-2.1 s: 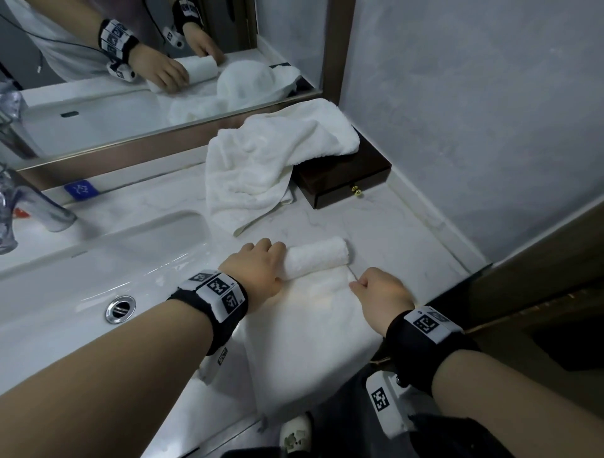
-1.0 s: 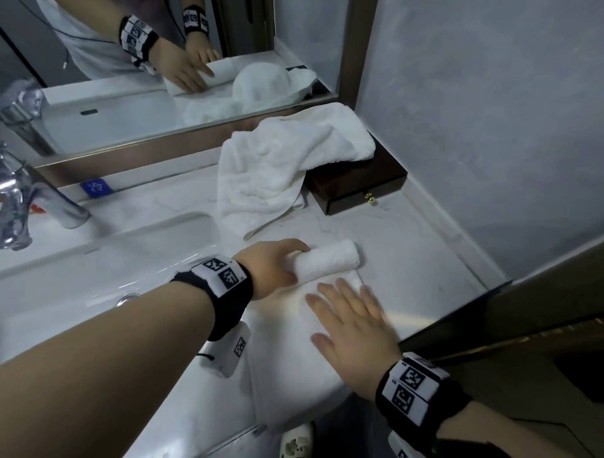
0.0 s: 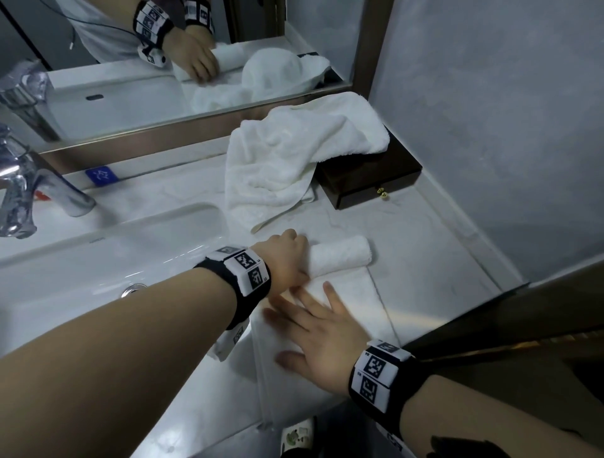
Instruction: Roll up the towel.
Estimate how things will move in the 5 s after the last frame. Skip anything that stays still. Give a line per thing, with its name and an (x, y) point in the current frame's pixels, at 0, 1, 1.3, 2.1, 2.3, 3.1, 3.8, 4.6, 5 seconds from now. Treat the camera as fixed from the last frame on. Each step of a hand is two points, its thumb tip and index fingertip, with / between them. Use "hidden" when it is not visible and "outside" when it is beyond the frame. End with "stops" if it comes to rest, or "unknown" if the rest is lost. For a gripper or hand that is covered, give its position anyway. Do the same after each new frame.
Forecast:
white folded towel with rolled end: (323, 279) (324, 270) (324, 265) (335, 273) (334, 275) (350, 272) (350, 276) (349, 269) (351, 275)
left hand: (305, 275)/(299, 255) (315, 260)/(324, 230) (310, 269)/(308, 233) (306, 245)/(308, 214) (300, 242)/(312, 211) (310, 240)/(338, 212) (304, 243)/(340, 213) (305, 243)/(340, 212) (296, 264)/(343, 217)
right hand: (280, 356)/(270, 311) (292, 336)/(282, 297) (302, 338)/(286, 296) (288, 345)/(291, 332) (295, 345)/(299, 336) (332, 333)/(332, 332) (307, 347)/(310, 347) (330, 328)/(322, 322) (316, 353)/(302, 337)

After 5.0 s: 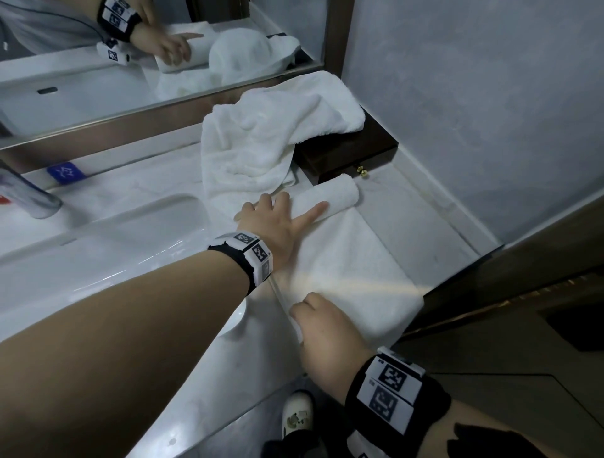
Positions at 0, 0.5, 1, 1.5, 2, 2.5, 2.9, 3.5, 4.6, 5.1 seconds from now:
white folded towel with rolled end: (338, 253) (335, 256) (335, 254) (328, 259) (325, 263) (327, 263) (328, 264) (327, 270) (319, 257) (318, 253)
left hand: (283, 248)/(326, 197) (281, 240)/(326, 198) (298, 250)/(310, 216) (302, 284)/(305, 220) (293, 301)/(310, 219) (292, 299)/(311, 217) (292, 301)/(311, 218) (293, 300)/(307, 223) (263, 238)/(297, 206) (264, 242)/(261, 212)
right hand: (310, 332)/(295, 318) (313, 363)/(296, 345) (345, 342)/(339, 330) (337, 338)/(331, 327) (309, 366)/(303, 365) (310, 384)/(304, 373) (320, 379)/(310, 364) (310, 388)/(319, 367) (277, 312)/(278, 311) (275, 306)/(276, 307)

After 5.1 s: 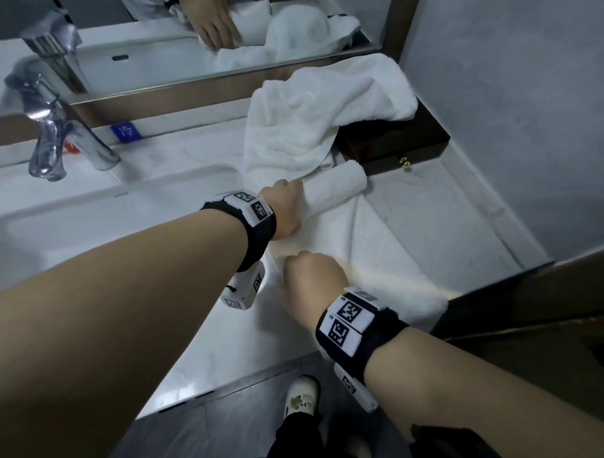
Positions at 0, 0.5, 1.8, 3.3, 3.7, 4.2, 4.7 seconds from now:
white folded towel with rolled end: (345, 238) (344, 234) (326, 245) (329, 249) stops
left hand: (294, 220)/(295, 191) (298, 220)/(294, 195) (307, 215)/(315, 186) (268, 219)/(269, 213) (267, 216)/(274, 216) (287, 184)/(284, 200) (282, 207)/(280, 202)
right hand: (295, 283)/(296, 284) (286, 269)/(283, 273) (326, 288)/(328, 245) (347, 199)/(343, 181) (348, 201)/(342, 184) (352, 213)/(345, 192) (368, 186)/(360, 185)

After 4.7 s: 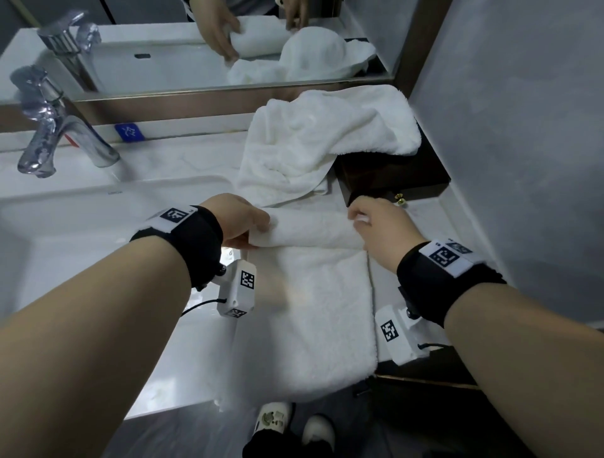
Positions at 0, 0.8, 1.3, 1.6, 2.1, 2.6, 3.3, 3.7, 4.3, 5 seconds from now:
white folded towel with rolled end: (307, 283) (303, 290) (303, 287) (296, 281) (289, 282) (291, 289) (296, 287) (306, 288) (315, 269) (319, 271)
left hand: (265, 229)/(265, 223) (253, 241)/(250, 222) (300, 249)/(291, 228) (295, 244)/(288, 226) (288, 245)/(285, 218) (306, 242)/(302, 215) (304, 252)/(329, 231) (305, 274)/(298, 255) (310, 224)/(307, 201) (326, 243)/(325, 216)
right hand: (356, 220)/(347, 218) (351, 249)/(358, 230) (335, 258)/(342, 243) (287, 307)/(294, 261) (284, 306)/(289, 261) (286, 311)/(292, 265) (286, 330)/(295, 277) (292, 339)/(299, 289) (328, 303)/(332, 263) (323, 309)/(330, 267)

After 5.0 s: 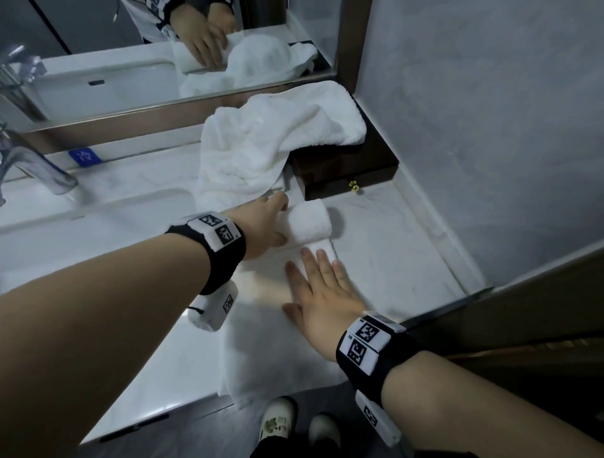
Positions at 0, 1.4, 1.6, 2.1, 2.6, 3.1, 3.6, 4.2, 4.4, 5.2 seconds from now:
white folded towel with rolled end: (281, 264) (283, 270) (287, 265) (291, 265) (287, 263) (293, 267) (295, 283) (285, 292) (282, 292) (275, 286)
left hand: (286, 237)/(282, 211) (289, 240)/(290, 216) (291, 239)/(297, 210) (302, 247)/(302, 212) (295, 240)/(287, 209) (286, 262)/(293, 222) (253, 284)/(297, 237) (262, 283)/(268, 240) (241, 286)/(254, 252) (222, 301)/(204, 316)
right hand: (287, 300)/(292, 259) (294, 304)/(300, 262) (296, 308)/(304, 266) (298, 305)/(309, 264) (303, 310)/(312, 268) (318, 311)/(321, 271) (345, 245)/(353, 223) (311, 284)/(318, 251) (314, 288)/(317, 252) (326, 286)/(324, 251)

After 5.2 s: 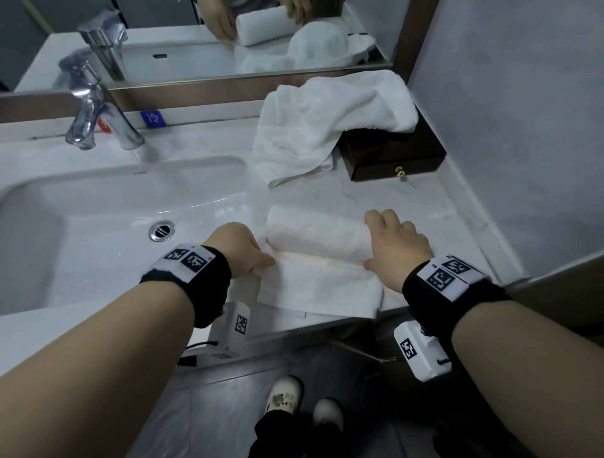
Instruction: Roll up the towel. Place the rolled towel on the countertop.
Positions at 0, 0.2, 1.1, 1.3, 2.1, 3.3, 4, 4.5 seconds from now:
white folded towel with rolled end: (321, 251) (320, 251) (318, 238) (317, 237) (318, 235) (324, 228) stops
left hand: (271, 258)/(255, 268) (275, 263)/(261, 267) (268, 237)/(263, 229) (271, 235)/(269, 223) (260, 221)/(270, 217) (304, 187)/(285, 188) (296, 193)/(291, 185) (289, 218)/(296, 199)
right hand: (367, 258)/(370, 225) (374, 253)/(368, 225) (382, 234)/(368, 223) (380, 234)/(367, 222) (336, 247)/(361, 213) (365, 253)/(356, 217) (370, 239)/(367, 200) (394, 242)/(364, 200)

